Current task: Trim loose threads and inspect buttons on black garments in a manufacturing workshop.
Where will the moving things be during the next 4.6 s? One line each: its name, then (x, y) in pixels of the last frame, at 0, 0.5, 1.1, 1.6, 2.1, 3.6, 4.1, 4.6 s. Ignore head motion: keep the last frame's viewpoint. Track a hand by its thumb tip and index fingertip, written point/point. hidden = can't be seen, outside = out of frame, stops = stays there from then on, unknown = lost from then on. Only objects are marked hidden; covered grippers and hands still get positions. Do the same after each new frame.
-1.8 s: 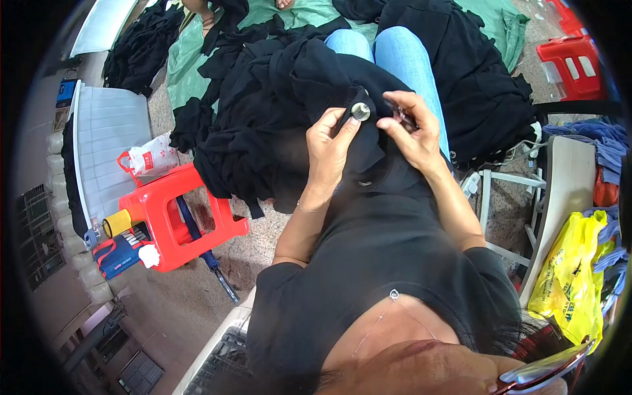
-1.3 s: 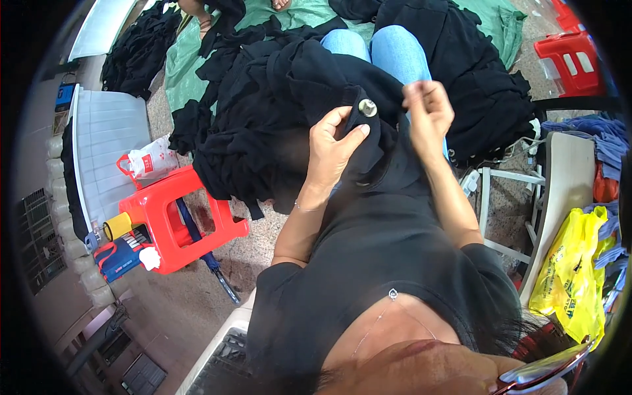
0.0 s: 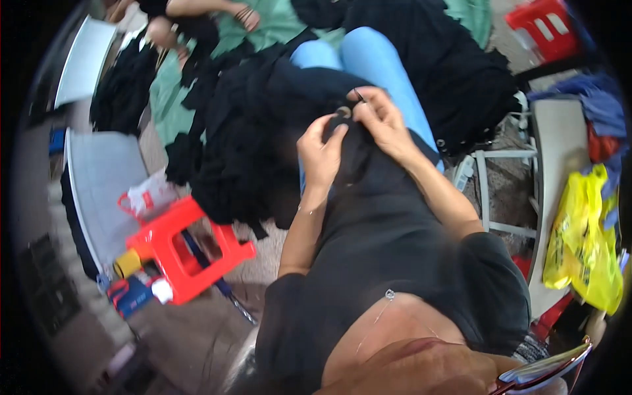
black buttoned cardigan: (326, 99) (321, 104) (322, 103) (322, 104) (322, 104) (310, 104) (313, 100) (314, 100)
small metal thread snips: (362, 101) (362, 126) (361, 126) (363, 125) (363, 127) (383, 103) (358, 125) (359, 127)
left hand: (342, 127)/(336, 117) (339, 130)/(335, 120) (342, 130)/(338, 121) (342, 131)/(339, 122) (343, 131)/(340, 122) (322, 126)/(328, 118) (326, 121)/(332, 115) (330, 124)/(340, 123)
right hand: (358, 107)/(354, 102) (355, 127)/(358, 120) (352, 128)/(355, 120) (355, 124)/(358, 120) (353, 128)/(357, 122) (361, 105)/(360, 90) (360, 121)/(348, 108) (356, 122)/(346, 109)

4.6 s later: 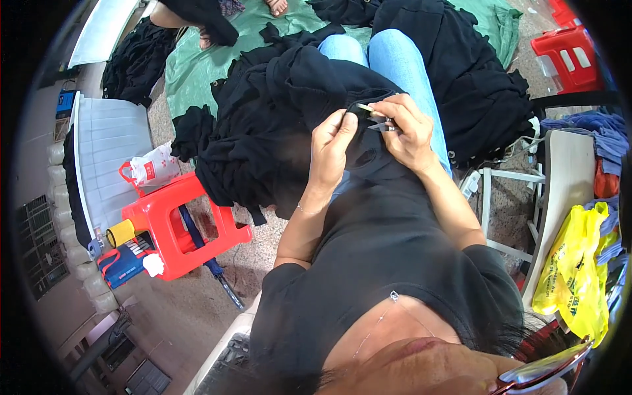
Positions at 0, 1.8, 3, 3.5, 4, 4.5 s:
small metal thread snips: (383, 124) (386, 121) (465, 121) (420, 63) (397, 112) (382, 112)
right hand: (381, 118)/(374, 104) (375, 121)/(379, 112) (446, 94)/(450, 85) (413, 62)/(416, 51) (381, 114)/(385, 91) (380, 120)/(389, 107)

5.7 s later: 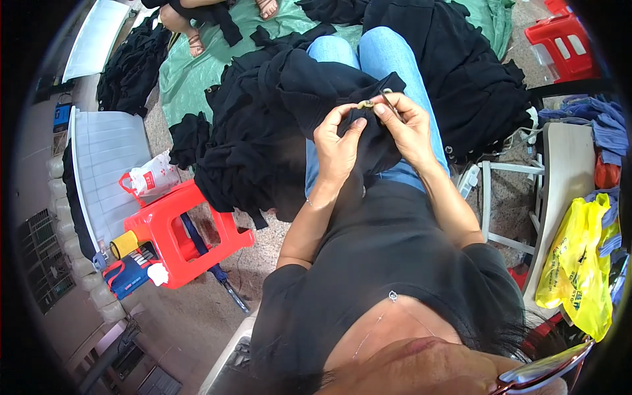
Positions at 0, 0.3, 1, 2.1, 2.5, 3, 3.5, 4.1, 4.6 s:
small metal thread snips: (391, 105) (385, 115) (388, 120) (388, 116) (426, 91) (440, 91) (420, 82) (376, 129) (389, 106)
left hand: (365, 119)/(360, 107) (359, 117)/(355, 108) (361, 119)/(356, 108) (366, 122)/(362, 112) (368, 124)/(366, 115) (367, 125)/(364, 115) (356, 133)/(351, 121) (361, 124)/(359, 120) (358, 122)/(361, 108)
right hand: (375, 106)/(371, 104) (380, 117)/(383, 112) (375, 117)/(380, 112) (381, 112)/(382, 100) (408, 87)/(406, 92) (423, 88)/(419, 96) (398, 80)/(402, 78) (374, 127)/(368, 112) (370, 109)/(369, 108)

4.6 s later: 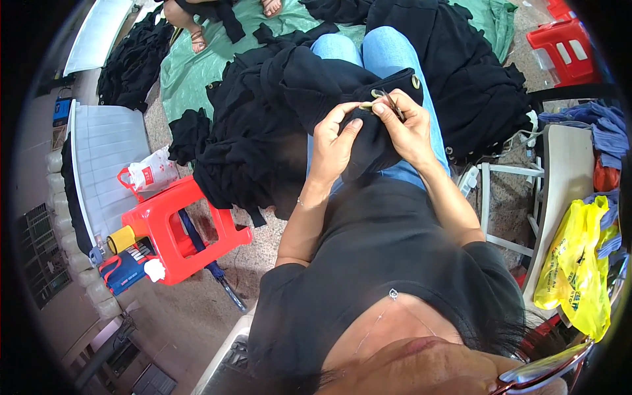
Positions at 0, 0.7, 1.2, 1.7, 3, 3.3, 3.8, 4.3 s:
small metal thread snips: (392, 105) (380, 118) (379, 117) (380, 120) (384, 126) (399, 120) (383, 123) (389, 129)
left hand: (360, 120)/(363, 107) (357, 119)/(361, 108) (357, 119)/(359, 108) (359, 121)/(361, 110) (361, 122)/(367, 116) stops
right hand: (373, 107)/(372, 106) (376, 121)/(380, 113) (377, 120)/(380, 114) (375, 121)/(379, 115) (391, 123)/(377, 107) (385, 117)/(385, 98) (380, 129)/(388, 117) (388, 127)/(384, 106)

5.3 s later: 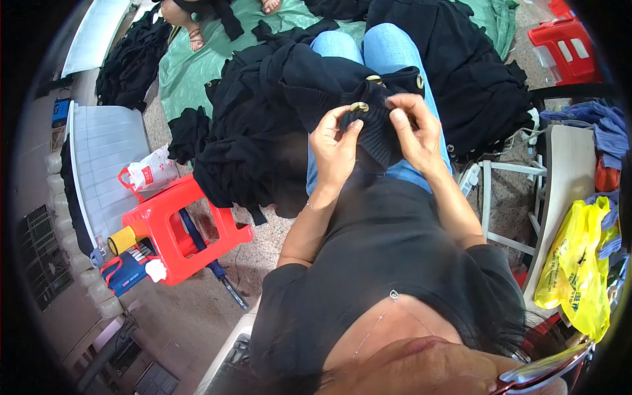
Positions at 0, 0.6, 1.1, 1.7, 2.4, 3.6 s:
black buttoned cardigan: (341, 85) (340, 85) (340, 84) (340, 85) (345, 84) (419, 70)
small metal thread snips: (403, 115) (389, 124) (390, 123) (392, 125) (423, 91) hidden
left hand: (360, 121)/(355, 107) (365, 121)/(360, 107) (363, 120)/(359, 106) (364, 121)/(360, 107) (378, 125)/(377, 110) (385, 69)/(388, 50)
right hand: (388, 113)/(388, 102) (379, 121)/(384, 113) (384, 120)/(388, 111) (383, 122)/(389, 112) (415, 100)/(415, 89) (578, 73)/(588, 79)

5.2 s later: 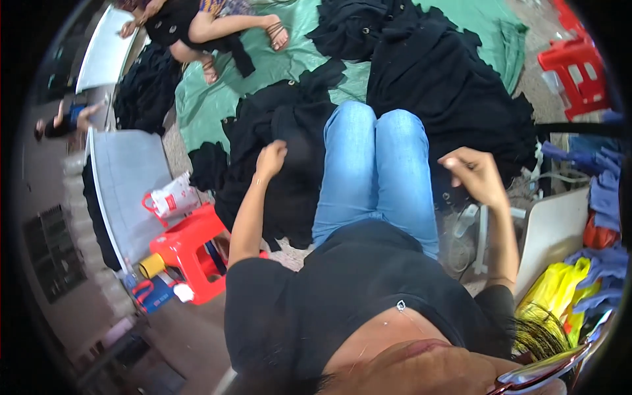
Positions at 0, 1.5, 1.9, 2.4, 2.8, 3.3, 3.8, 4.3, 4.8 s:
black buttoned cardigan: (281, 158) (217, 236) (241, 195) (346, 322) (338, 203) (360, 168) (360, 258) (363, 155) (367, 173)
left hand: (284, 149)/(284, 144) (184, 154)/(175, 149) unknown
right hand: (447, 161)/(443, 162) (364, 151)/(363, 137) (264, 116)/(259, 81) (484, 258)/(531, 156) (312, 105)/(313, 81) (356, 232)/(363, 190) (484, 219)/(486, 192) (420, 172)/(432, 150) (356, 236)/(359, 212)

